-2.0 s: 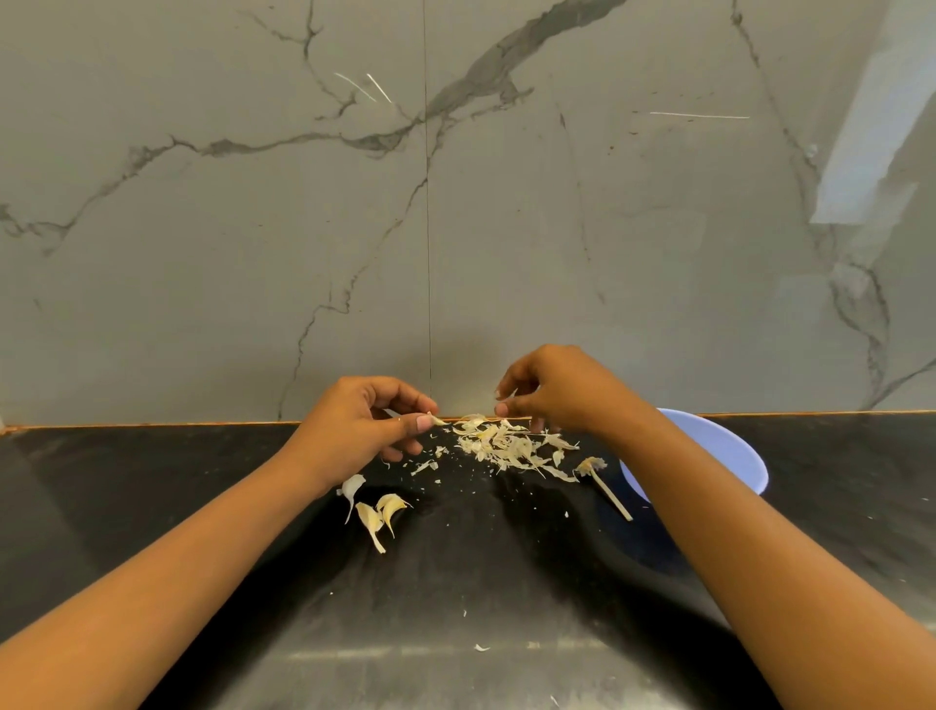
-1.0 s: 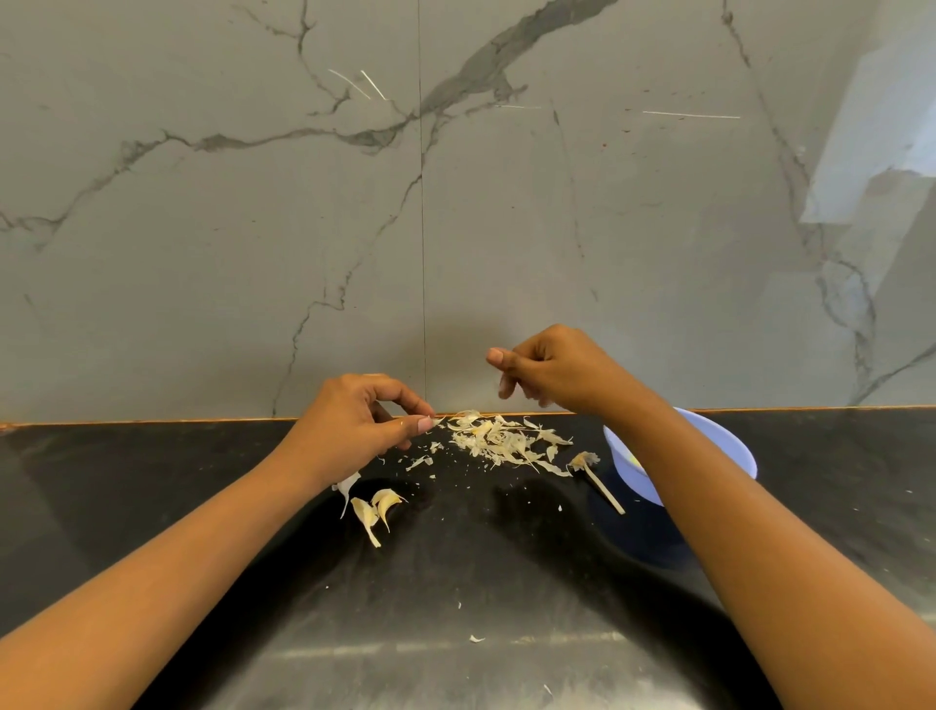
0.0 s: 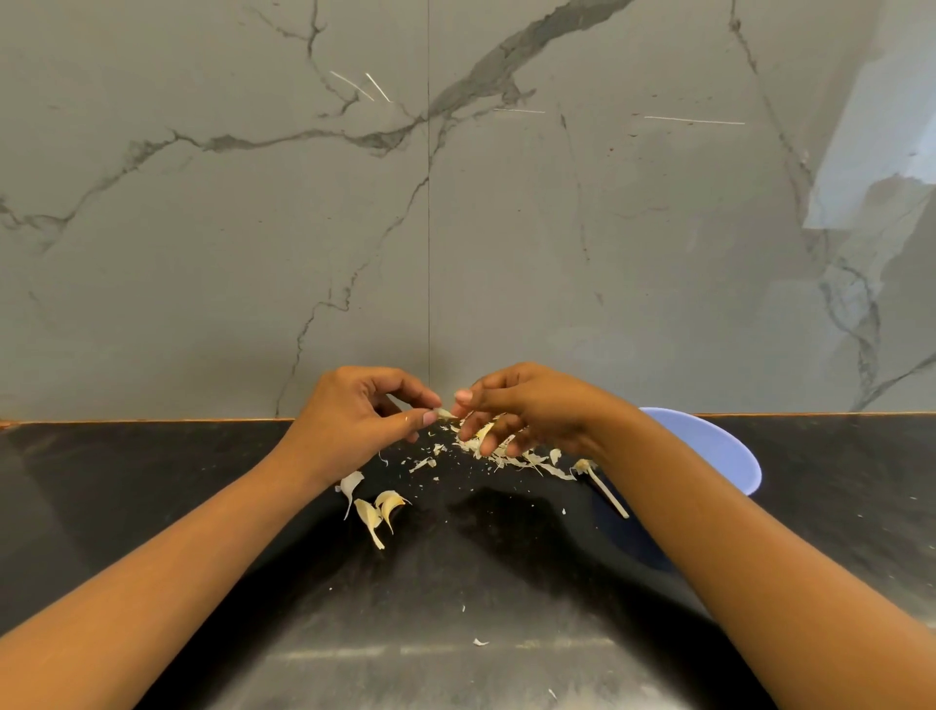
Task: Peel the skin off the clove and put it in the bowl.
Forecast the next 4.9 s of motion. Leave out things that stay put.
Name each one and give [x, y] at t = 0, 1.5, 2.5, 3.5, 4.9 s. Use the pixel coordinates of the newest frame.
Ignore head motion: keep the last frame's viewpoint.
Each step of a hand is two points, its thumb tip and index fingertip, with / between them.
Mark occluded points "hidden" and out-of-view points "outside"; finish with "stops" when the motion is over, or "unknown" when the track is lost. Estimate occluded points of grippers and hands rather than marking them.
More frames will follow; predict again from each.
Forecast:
small garlic clove: [443, 414] [468, 434] [452, 396] [446, 393] [452, 403]
left hand: [435, 416]/[437, 405] [412, 454]/[427, 429] [449, 402]/[451, 389] [441, 400]/[444, 389] [449, 413]/[450, 400]
right hand: [457, 401]/[454, 415] [479, 425]/[474, 431] [455, 399]/[462, 393] [448, 389]/[448, 395] [449, 400]/[455, 407]

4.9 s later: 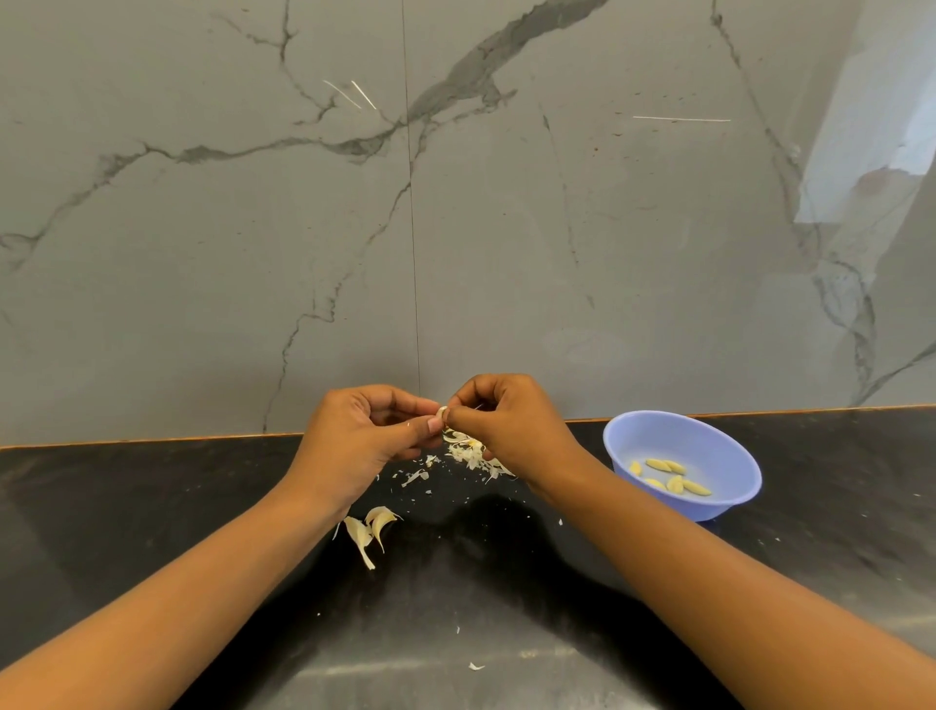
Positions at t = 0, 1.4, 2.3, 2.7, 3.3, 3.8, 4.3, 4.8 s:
left hand: [438, 425]/[440, 411] [439, 425]/[431, 430] [432, 416]/[437, 414] [419, 406]/[426, 413] [430, 406]/[423, 413] [416, 400]/[422, 412] [423, 403]/[427, 417] [422, 396]/[417, 404]
right hand: [439, 410]/[445, 418] [446, 424]/[450, 432] [441, 420]/[443, 429] [476, 416]/[471, 431] [436, 408]/[441, 410] [431, 402]/[436, 402] [444, 404]/[449, 404] [447, 416]/[444, 404]

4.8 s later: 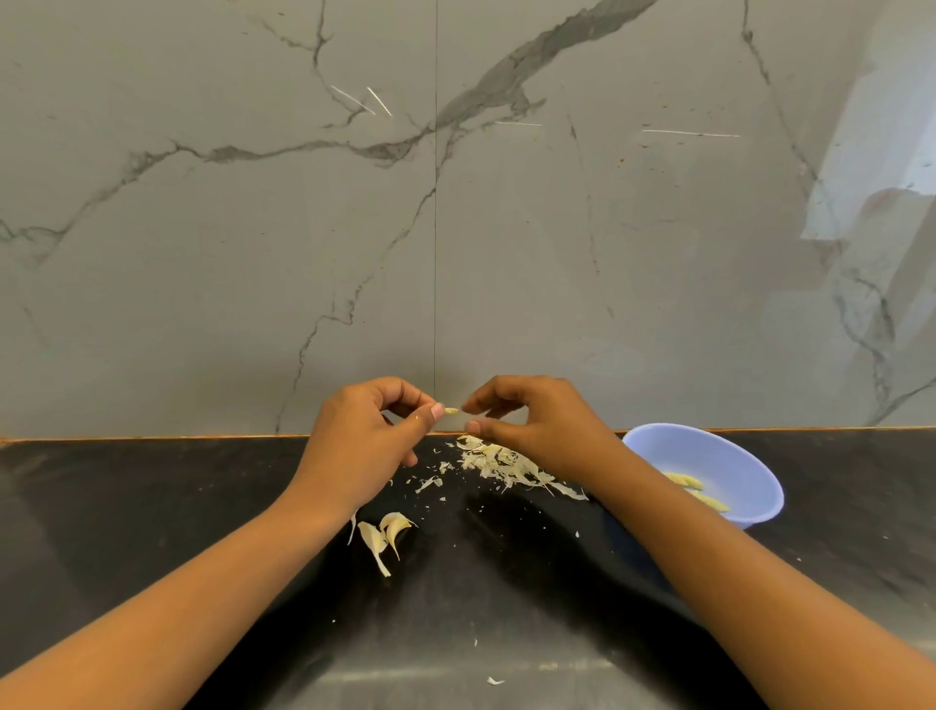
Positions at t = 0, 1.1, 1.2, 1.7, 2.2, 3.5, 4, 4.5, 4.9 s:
small garlic clove: [450, 411] [459, 428] [461, 428] [455, 424] [467, 427] [457, 428] [458, 425] [452, 418] [451, 418]
left hand: [439, 401]/[434, 410] [453, 415]/[449, 425] [453, 414]/[452, 426] [449, 409]/[444, 420] [461, 421]/[458, 431] [448, 417]/[449, 422] [448, 415]/[447, 419] [443, 408]/[442, 417] [436, 412]/[445, 431]
right hand: [463, 423]/[460, 410] [464, 410]/[464, 429] [465, 407]/[469, 424] [466, 420]/[462, 418] [466, 412]/[466, 415] [491, 408]/[498, 410] [469, 420]/[462, 408] [455, 421]/[458, 421] [457, 416]/[464, 420]

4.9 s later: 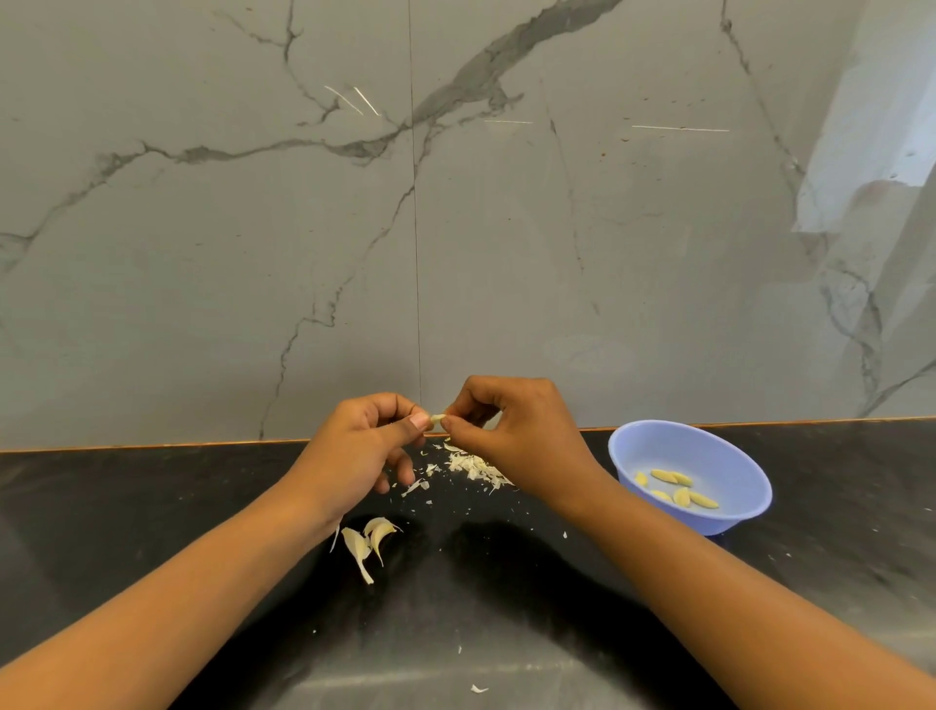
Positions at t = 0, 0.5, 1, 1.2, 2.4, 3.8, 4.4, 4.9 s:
small garlic clove: [436, 420] [463, 391] [480, 384] [472, 392] [445, 404] [433, 410] [435, 409] [436, 402]
left hand: [420, 414]/[430, 434] [412, 397]/[419, 426] [455, 444]/[455, 444] [460, 443]/[425, 452] [442, 415]/[438, 410] [429, 412]/[434, 415] [430, 413]/[435, 418] [425, 404]/[433, 407]
right hand: [441, 418]/[449, 422] [467, 386]/[461, 409] [484, 372]/[485, 400] [475, 380]/[481, 409] [462, 407]/[449, 392] [436, 417]/[447, 419] [434, 418]/[444, 422] [440, 404]/[442, 412]

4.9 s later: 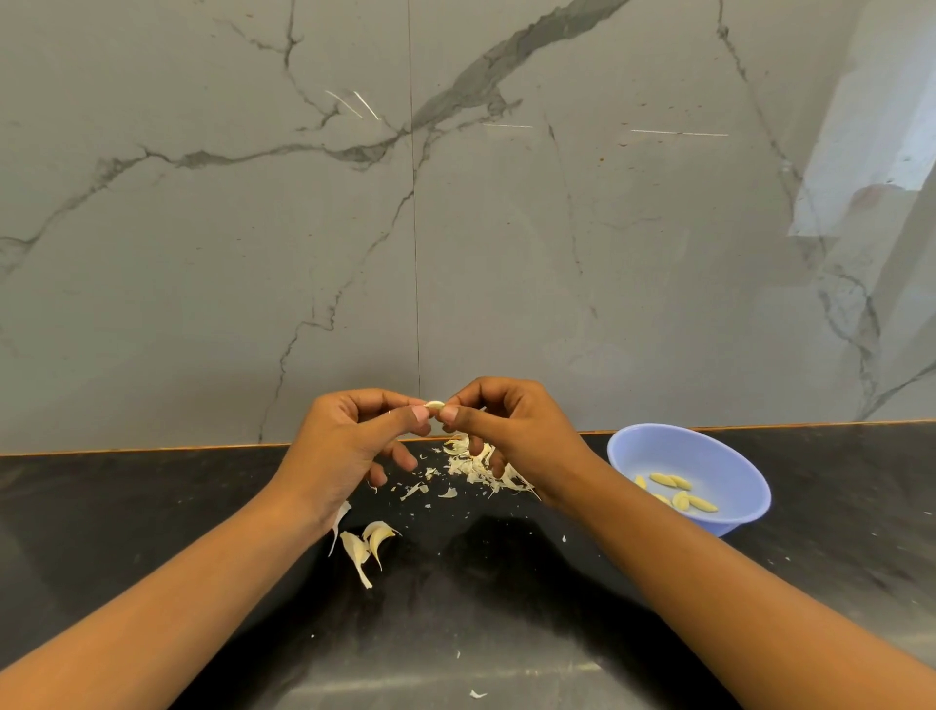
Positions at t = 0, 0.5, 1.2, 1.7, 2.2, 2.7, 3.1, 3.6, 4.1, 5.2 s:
right hand: [439, 407]/[441, 416] [430, 421]/[438, 428] [432, 429]/[446, 436] [431, 430]/[439, 435] [431, 428]/[440, 435] [431, 432]/[434, 436] [432, 430]/[437, 436] [428, 430]/[432, 435] [434, 426]/[435, 436] [446, 434]/[450, 432]

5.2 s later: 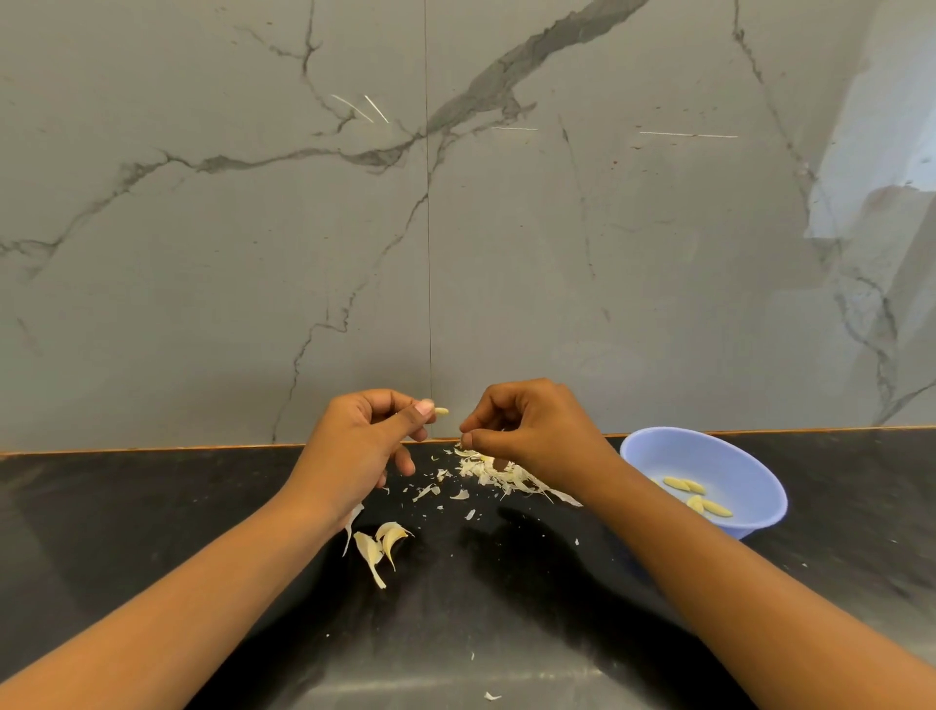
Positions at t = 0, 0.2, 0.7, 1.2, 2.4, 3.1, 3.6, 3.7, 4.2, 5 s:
small garlic clove: [439, 411] [438, 411] [445, 421] [495, 389] hidden hidden hidden hidden hidden hidden
unpeeled garlic clove: [388, 530] [388, 530] [388, 530] [388, 530] [388, 530] [403, 502] [486, 487] [485, 475] [475, 452] [459, 419]
left hand: [427, 399]/[435, 416] [423, 397]/[432, 418] [426, 401]/[432, 437] [444, 440]/[460, 421] [346, 415]/[351, 418] [378, 438]/[384, 436] [427, 504]/[446, 452] [427, 506]/[446, 452] [428, 508]/[443, 453] [434, 436]/[430, 432]
right hand: [459, 436]/[463, 433] [461, 426]/[459, 427] [446, 421]/[447, 426] [504, 389]/[490, 409] [382, 492]/[368, 484] [394, 514]/[396, 501] [489, 490]/[479, 482] [492, 474]/[480, 468] [502, 476]/[484, 484] [462, 424]/[456, 413]

